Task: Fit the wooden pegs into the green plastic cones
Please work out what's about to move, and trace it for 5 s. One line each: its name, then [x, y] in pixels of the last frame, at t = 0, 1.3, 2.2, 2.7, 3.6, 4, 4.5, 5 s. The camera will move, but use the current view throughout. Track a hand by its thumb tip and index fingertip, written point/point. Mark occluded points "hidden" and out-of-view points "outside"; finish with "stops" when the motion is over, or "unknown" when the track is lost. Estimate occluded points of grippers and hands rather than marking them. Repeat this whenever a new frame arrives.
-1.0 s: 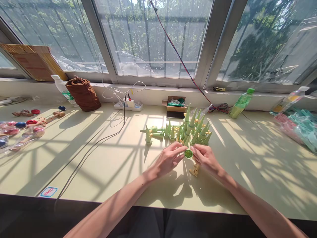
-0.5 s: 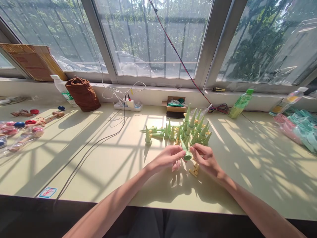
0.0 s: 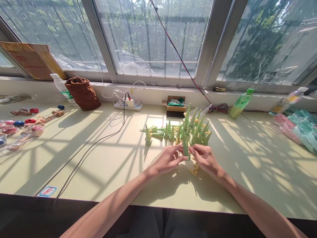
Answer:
green plastic cone: [186, 149] [186, 146] [184, 151] [183, 151] [185, 147] [186, 148] [181, 150] [177, 146]
small wooden peg: hidden hidden [188, 152] [186, 154] [184, 157] [184, 158] [184, 154] [182, 149]
left hand: [189, 158]/[187, 155] [184, 152]/[189, 148] [186, 152]/[183, 161] [186, 153]/[185, 162] [186, 153]/[183, 163] [186, 153]/[183, 164] [185, 150]/[186, 152] [180, 146]/[179, 150]
right hand: [190, 149]/[198, 158] [190, 147]/[194, 156] [188, 152]/[191, 158] [188, 154]/[190, 159] [183, 159]/[190, 163] [183, 160]/[191, 163] [184, 156]/[188, 160] [186, 152]/[185, 151]

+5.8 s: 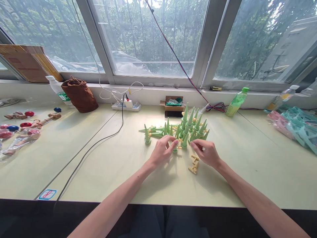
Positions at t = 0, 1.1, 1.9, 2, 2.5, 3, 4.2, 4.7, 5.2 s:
left hand: [178, 141]/[177, 143] [181, 149]/[176, 149] [179, 144]/[175, 149] [179, 143]/[177, 147] [180, 142]/[178, 146] [181, 143]/[180, 145] [181, 142]/[181, 147] [182, 145]/[182, 148] [181, 144]/[180, 149]
right hand: [192, 144]/[193, 150] [200, 149]/[199, 154] [189, 145]/[184, 145] [188, 144]/[185, 145] [188, 144]/[187, 144] [184, 147]/[183, 147] [184, 148]/[183, 149] [184, 147]/[187, 155] [183, 149]/[182, 149]

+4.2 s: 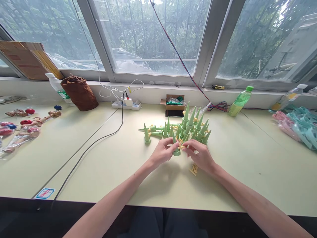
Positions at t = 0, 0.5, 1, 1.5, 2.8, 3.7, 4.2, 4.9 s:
right hand: [184, 148]/[183, 149] [184, 147]/[187, 155] [183, 149]/[182, 149] [184, 147]/[186, 155] [183, 149]/[187, 157] [184, 149]/[185, 155] [184, 149]/[188, 158] [183, 150]/[184, 154]

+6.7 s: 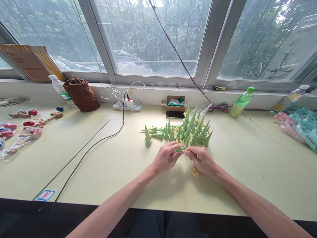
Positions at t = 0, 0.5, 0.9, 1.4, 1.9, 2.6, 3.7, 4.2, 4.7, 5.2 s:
green plastic cone: [180, 149] [181, 150] [180, 149] [148, 118] [144, 123] [146, 127] stops
small wooden peg: hidden hidden [186, 150] [154, 117] [149, 124] [150, 128] [149, 129] [149, 129] hidden hidden
green plastic cone: [166, 133] [166, 133] [166, 133] [166, 133] [166, 133] [166, 133] [166, 133] [166, 133] [165, 139] [167, 145]
left hand: [184, 152]/[187, 150] [184, 152]/[187, 150] [182, 152]/[184, 150] [155, 121]/[154, 121] [149, 125]/[149, 126] [150, 130]/[150, 130] [146, 131]/[143, 128] [166, 139]/[165, 130] [169, 142]/[169, 136] [172, 144]/[168, 142]
right hand: [187, 151]/[189, 159] [187, 151]/[189, 159] [189, 147]/[191, 157] [186, 152]/[191, 163] [186, 152]/[191, 162] [186, 152]/[192, 162] [186, 151]/[191, 162] [186, 151]/[191, 161] [186, 151]/[191, 161] [190, 149]/[200, 155]

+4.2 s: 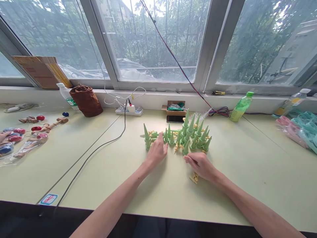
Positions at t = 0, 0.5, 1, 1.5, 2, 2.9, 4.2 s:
green plastic cone: [166, 136] [165, 144] [167, 150] [168, 150] [172, 147] [175, 146] [179, 151]
small wooden peg: hidden hidden [197, 166] [198, 166] [196, 166] [185, 154] [186, 153]
left hand: [167, 143]/[166, 134] [169, 147]/[169, 140] [172, 149]/[169, 147] [173, 150]/[173, 152] [175, 150]/[176, 145] [180, 152]/[174, 139] [186, 158]/[180, 147]
right hand: [186, 156]/[191, 166] [186, 156]/[192, 166] [190, 154]/[200, 160] [195, 162]/[203, 164] [193, 160]/[198, 164] [187, 155]/[186, 157] [191, 152]/[187, 153]

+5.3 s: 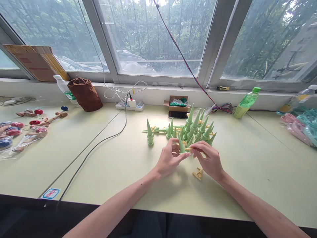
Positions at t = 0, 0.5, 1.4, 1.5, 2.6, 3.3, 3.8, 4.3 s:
green plastic cone: [181, 146] [182, 145] [183, 147] [182, 147] [184, 148] [187, 149] [189, 155] [186, 155]
left hand: [190, 153]/[182, 144] [189, 153]/[183, 143] [189, 155]/[182, 144] [189, 156]/[182, 144] [189, 157]/[184, 145] [188, 153]/[185, 144] [187, 150]/[184, 156] [188, 155]/[186, 150]
right hand: [194, 149]/[190, 149] [195, 149]/[191, 149] [193, 150]/[192, 149] [193, 150]/[192, 150] [190, 150]/[191, 157] [194, 148]/[194, 154] [194, 149]/[193, 153] [192, 149]/[195, 159]

